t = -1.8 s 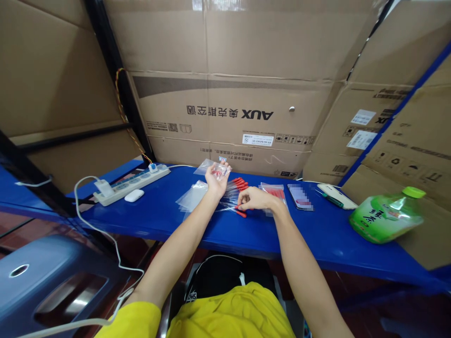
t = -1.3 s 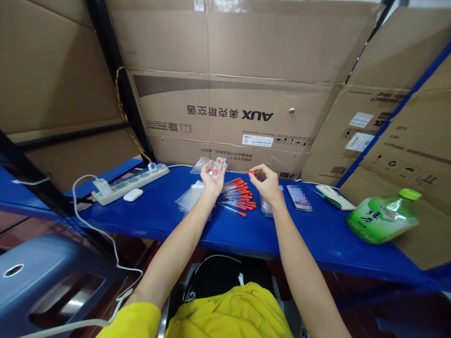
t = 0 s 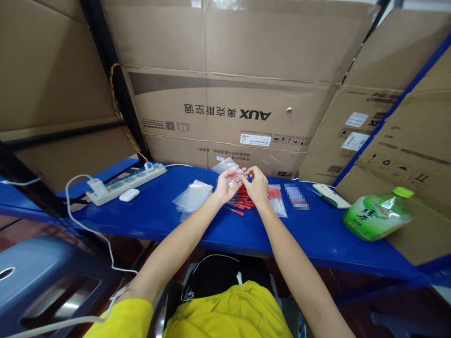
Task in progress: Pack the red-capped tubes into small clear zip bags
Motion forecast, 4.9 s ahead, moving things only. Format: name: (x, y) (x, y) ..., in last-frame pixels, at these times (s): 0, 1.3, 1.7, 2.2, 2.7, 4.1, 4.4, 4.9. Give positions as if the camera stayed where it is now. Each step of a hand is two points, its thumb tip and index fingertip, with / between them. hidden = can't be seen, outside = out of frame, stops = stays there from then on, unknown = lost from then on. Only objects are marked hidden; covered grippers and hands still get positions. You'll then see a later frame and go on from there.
small clear zip bag: (228, 172) (230, 172) (223, 171) (213, 169) (209, 167) (225, 169) (225, 167) (213, 166)
red-capped tube: hidden hidden (240, 204) (240, 205) (234, 174) (228, 174) hidden hidden
left hand: (235, 173)/(238, 165) (235, 174)/(239, 166) (230, 171)/(231, 167) (216, 163)/(220, 162) (205, 161)/(213, 158) (232, 169)/(241, 165) (230, 169)/(236, 165) (214, 165)/(217, 156)
right hand: (243, 174)/(246, 176) (243, 177)/(244, 177) (240, 178)/(244, 177) (241, 200)/(240, 201) (240, 178)/(241, 176) (234, 179)/(232, 179) (233, 181)/(231, 181) (251, 203)/(249, 200)

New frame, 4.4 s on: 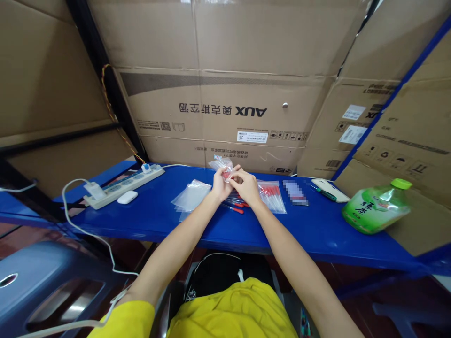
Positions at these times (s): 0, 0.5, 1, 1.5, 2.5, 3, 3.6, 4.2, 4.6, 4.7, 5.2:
small clear zip bag: (223, 166) (210, 166) (209, 165) (207, 165) (224, 165) (226, 169) (226, 169) (227, 171) (227, 171) (228, 171) (230, 174)
red-capped tube: hidden (240, 201) (241, 198) (236, 170) (232, 170) (229, 173) hidden hidden hidden hidden hidden
left hand: (228, 168)/(234, 163) (211, 164)/(214, 155) (210, 163)/(214, 154) (209, 162)/(210, 156) (227, 167)/(235, 157) (230, 170)/(238, 163) (229, 169)/(237, 162) (231, 167)/(234, 165) (232, 168)/(236, 166) (233, 169)/(238, 165) (229, 169)/(236, 165)
right hand: (231, 179)/(229, 180) (250, 201)/(248, 198) (252, 202)/(249, 199) (245, 175)/(245, 174) (237, 174)/(239, 173) stops

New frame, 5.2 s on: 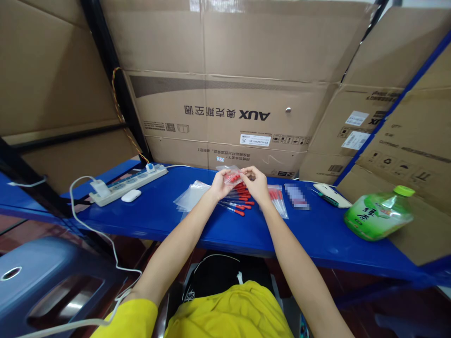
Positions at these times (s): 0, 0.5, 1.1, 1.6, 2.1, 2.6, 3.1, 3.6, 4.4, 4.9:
small clear zip bag: (232, 176) (235, 172) (249, 179) (241, 181) (240, 183) (239, 184) (241, 185) (240, 185) (240, 184) (243, 186)
left hand: (231, 171)/(239, 167) (228, 166)/(242, 169) (238, 167)/(238, 175) (235, 164)/(235, 168) (241, 168)/(241, 172) (241, 167)/(240, 171) (243, 169)/(243, 172) (243, 169)/(243, 172) (241, 167)/(239, 170) (244, 170)/(241, 174)
right hand: (241, 174)/(242, 175) (244, 173)/(244, 167) (259, 164)/(259, 167) (251, 168)/(254, 166) (243, 172)/(243, 173) (243, 172)/(243, 174) (245, 171)/(246, 173) (243, 172)/(244, 173) (249, 169)/(246, 173) (246, 171)/(245, 173)

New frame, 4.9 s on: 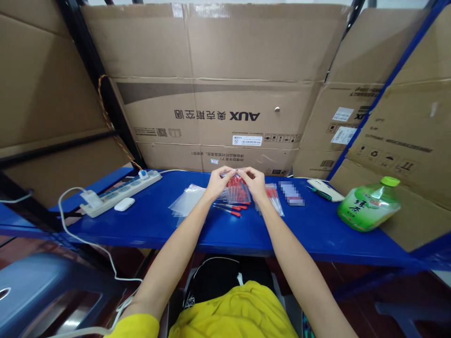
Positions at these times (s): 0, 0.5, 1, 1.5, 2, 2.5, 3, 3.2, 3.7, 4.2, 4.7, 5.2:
small clear zip bag: (237, 187) (239, 186) (240, 185) (272, 195) (281, 213) (281, 206) stops
small clear zip bag: hidden hidden hidden hidden hidden hidden hidden hidden (185, 201) (196, 198) (211, 186) (219, 186)
left hand: (237, 171)/(235, 175) (237, 171)/(236, 174) (232, 167)/(231, 173) (226, 167)/(229, 176) (218, 165)/(222, 174) (215, 165)/(219, 174) (214, 166)/(219, 174) (214, 165)/(219, 174) (206, 164)/(210, 170) (195, 185)/(192, 183) (210, 173)/(210, 173) (226, 172)/(226, 172)
right hand: (239, 172)/(238, 174) (241, 170)/(240, 172) (249, 165)/(244, 169) (275, 171)/(274, 182) (280, 194)/(285, 192) (276, 204)/(279, 197) (297, 208)/(297, 210) (296, 204)/(293, 205) (271, 179)/(268, 180) (226, 182)/(223, 181) (225, 180)/(223, 175) (227, 179)/(227, 181)

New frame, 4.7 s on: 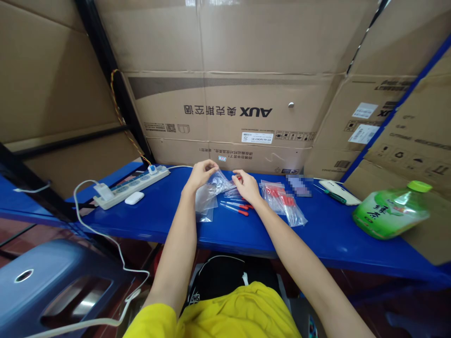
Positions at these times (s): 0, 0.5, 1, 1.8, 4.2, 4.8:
small clear zip bag: (219, 183) (228, 184) (231, 166) (241, 172) (224, 167) (217, 169)
left hand: (218, 169)/(218, 170) (235, 170)/(235, 169) (245, 173)/(243, 173) (240, 171)/(240, 177) (233, 163)/(234, 161) (215, 160)/(222, 162)
right hand: (234, 177)/(231, 173) (236, 177)/(235, 179) (245, 171)/(243, 171) (240, 175)/(242, 176) (243, 178)/(244, 174) (253, 194)/(250, 192)

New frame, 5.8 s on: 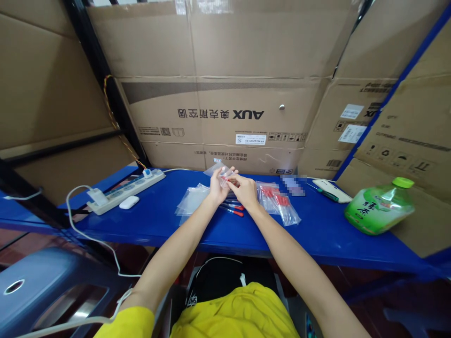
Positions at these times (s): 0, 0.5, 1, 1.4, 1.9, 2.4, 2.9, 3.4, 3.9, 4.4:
small clear zip bag: (218, 172) (215, 172) (209, 176) (207, 173) (213, 173) (209, 172) (218, 171) (214, 174) (209, 174) (206, 175)
red-capped tube: (223, 177) (219, 177) (212, 179) (211, 176) hidden hidden hidden hidden hidden hidden
red-capped tube: hidden (237, 205) (237, 202) (237, 180) (224, 179) (224, 178) (224, 176) hidden hidden hidden
red-capped tube: hidden (235, 206) (235, 206) (235, 206) (235, 206) (235, 206) (235, 206) (235, 206) (236, 206) (236, 171)
left hand: (223, 168)/(228, 168) (218, 169)/(221, 167) (212, 170)/(213, 170) (210, 168)/(211, 167) (215, 168)/(218, 168) (212, 167)/(214, 166) (224, 169)/(228, 169) (217, 170)/(220, 167) (209, 170)/(213, 166) (205, 169)/(210, 166)
right hand: (228, 183)/(227, 180) (237, 179)/(232, 177) (251, 205)/(249, 202) (246, 186)/(244, 184) (233, 184)/(232, 184) (232, 183)/(233, 181) (229, 184)/(226, 183) (235, 181)/(235, 182) (249, 210)/(248, 208) (246, 178)/(247, 176)

